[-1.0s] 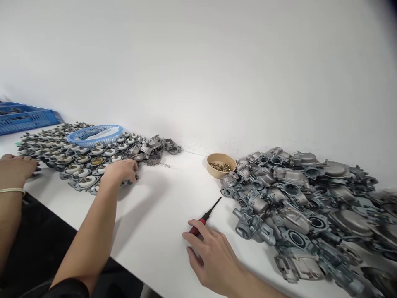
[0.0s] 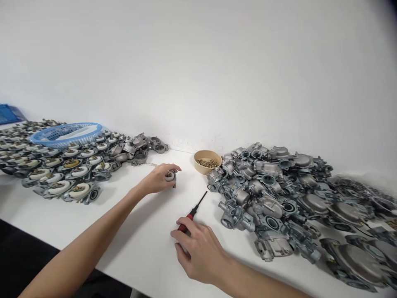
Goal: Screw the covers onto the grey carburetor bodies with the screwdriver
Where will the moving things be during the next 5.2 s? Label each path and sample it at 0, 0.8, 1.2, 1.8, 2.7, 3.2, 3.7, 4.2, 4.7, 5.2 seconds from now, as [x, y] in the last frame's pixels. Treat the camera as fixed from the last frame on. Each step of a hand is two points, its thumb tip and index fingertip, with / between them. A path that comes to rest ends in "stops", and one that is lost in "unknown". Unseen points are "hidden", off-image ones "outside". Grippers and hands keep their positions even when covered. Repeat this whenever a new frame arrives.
red and black screwdriver: [192, 214] [195, 211] [202, 216] [217, 221] stops
grey carburetor body with white float: [169, 176] [183, 186] [183, 186] [183, 186] [192, 193] [194, 196] [198, 198] [200, 197] stops
grey metal carburetor cover: [156, 145] [159, 145] [167, 151] [192, 169] [210, 179] [201, 190] [200, 192] stops
left hand: [173, 181]/[180, 172] [164, 146]/[163, 142] unknown
right hand: [179, 246]/[172, 238] [183, 244]/[181, 240] [186, 245]/[187, 238] [204, 198]/[193, 168] [202, 187]/[203, 162] [195, 198]/[197, 181] [204, 162]/[207, 159] [203, 164]/[206, 160] [204, 160]/[207, 157] [198, 174]/[199, 173]

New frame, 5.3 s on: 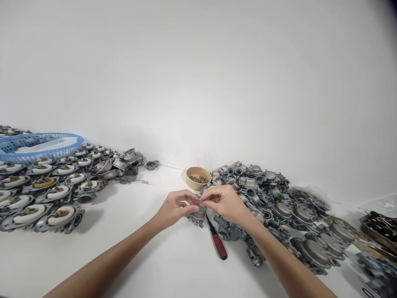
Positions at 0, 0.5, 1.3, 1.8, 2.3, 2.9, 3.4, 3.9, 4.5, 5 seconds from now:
red and black screwdriver: [215, 234] [215, 234] [215, 234] [215, 234] [215, 234] [215, 234] [215, 234] [215, 234] [213, 236] [243, 210]
grey carburetor body with white float: [197, 218] [197, 218] [197, 218] [197, 218] [197, 218] [197, 218] [197, 218] [196, 215] [193, 219] [200, 231]
grey metal carburetor cover: [198, 211] [198, 211] [198, 211] [198, 211] [198, 211] [198, 211] [198, 211] [197, 210] [194, 213] [202, 226]
small brass screw: [200, 201] [205, 199] hidden hidden hidden [206, 204] [206, 205] [209, 208] hidden hidden
left hand: [199, 206]/[198, 202] [199, 206]/[199, 204] [195, 210]/[192, 210] [198, 215]/[194, 214] [197, 215]/[193, 214] [195, 216]/[191, 215] [196, 217]/[191, 216] [204, 226]/[199, 199] [198, 229]/[202, 201] [207, 241]/[213, 213]
right hand: [201, 202]/[199, 203] [208, 200]/[205, 202] [217, 261]/[205, 259] [214, 253]/[201, 255] unknown

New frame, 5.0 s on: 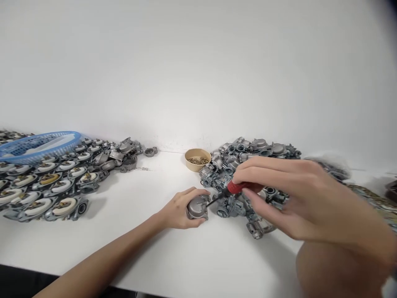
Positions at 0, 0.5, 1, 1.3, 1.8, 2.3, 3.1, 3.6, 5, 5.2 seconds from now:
red and black screwdriver: [230, 190] [238, 186] [241, 184] [243, 184] [249, 181] [230, 178] [222, 183] [220, 182] [221, 186] [220, 186]
grey carburetor body with white float: [197, 210] [205, 214] [208, 214] [208, 215] [211, 214] [204, 215] [199, 212] [202, 210] [199, 213] [199, 215]
grey metal carburetor cover: [197, 206] [204, 210] [208, 210] [208, 211] [210, 211] [204, 212] [200, 210] [202, 207] [200, 210] [199, 212]
left hand: [203, 219]/[208, 193] [210, 223]/[214, 196] [213, 225]/[217, 200] [213, 226]/[217, 199] [216, 227]/[221, 199] [211, 222]/[212, 201] [203, 226]/[210, 194] [199, 218]/[210, 194] [196, 217]/[203, 199] [194, 229]/[200, 197]

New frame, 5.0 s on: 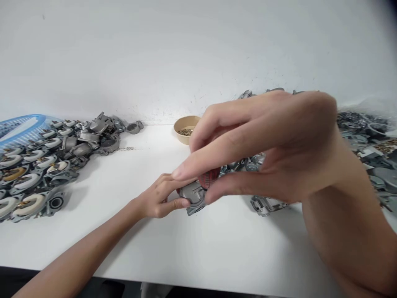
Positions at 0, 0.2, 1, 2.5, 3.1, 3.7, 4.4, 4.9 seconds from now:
red and black screwdriver: [209, 178] [207, 181] [202, 167] [208, 170] [210, 157] [207, 157] [207, 154] [208, 158]
grey carburetor body with white float: [192, 199] [193, 200] [192, 200] [191, 200] [182, 202] [184, 202] [190, 195] [191, 196]
grey metal carburetor cover: [194, 195] [193, 195] [194, 195] [191, 195] [184, 195] [186, 195] [193, 186] [193, 188]
left hand: [189, 204]/[198, 179] [188, 216]/[195, 177] [193, 220]/[198, 175] [188, 212]/[204, 183] [180, 225]/[190, 181] [183, 227]/[198, 182] [202, 213]/[202, 180] [202, 217]/[205, 180]
right hand: [208, 184]/[184, 180] [215, 171]/[181, 184] [207, 168]/[183, 169] [219, 178]/[190, 176] [215, 173]/[199, 136] unknown

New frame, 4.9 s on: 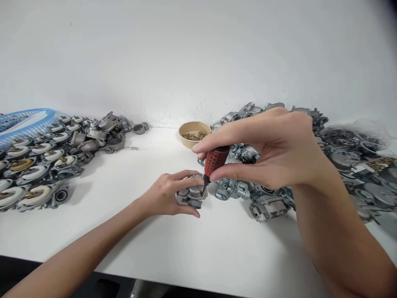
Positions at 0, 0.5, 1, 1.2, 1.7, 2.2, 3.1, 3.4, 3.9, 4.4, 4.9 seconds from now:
left hand: [200, 217]/[205, 184] [198, 216]/[206, 182] [200, 213]/[206, 184] [199, 214]/[206, 182] [198, 202]/[205, 184] stops
right hand: [212, 175]/[200, 155] [213, 168]/[199, 146] [214, 184]/[197, 166] [216, 171]/[190, 151] [212, 182]/[197, 168] [214, 179]/[194, 159] [214, 168]/[190, 148] [214, 172]/[198, 159] [215, 177]/[190, 146] [217, 168]/[193, 154] [215, 178]/[198, 157]

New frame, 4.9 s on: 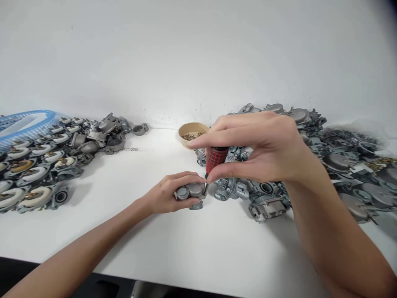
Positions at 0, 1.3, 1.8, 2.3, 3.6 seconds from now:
red and black screwdriver: [215, 161] [211, 165] [211, 172] [208, 156] [205, 148]
grey carburetor body with white float: [192, 196] [190, 196] [190, 196] [191, 191] [190, 188]
grey metal carburetor cover: [195, 190] [194, 189] [193, 190] [194, 183] [192, 181]
left hand: [197, 202]/[205, 183] [197, 201]/[205, 184] [198, 201]/[203, 189] [198, 192]/[200, 175] [196, 189]/[199, 173]
right hand: [213, 178]/[196, 157] [211, 173]/[187, 160] [204, 189]/[193, 174] [200, 166]/[194, 157] [200, 150]/[190, 131]

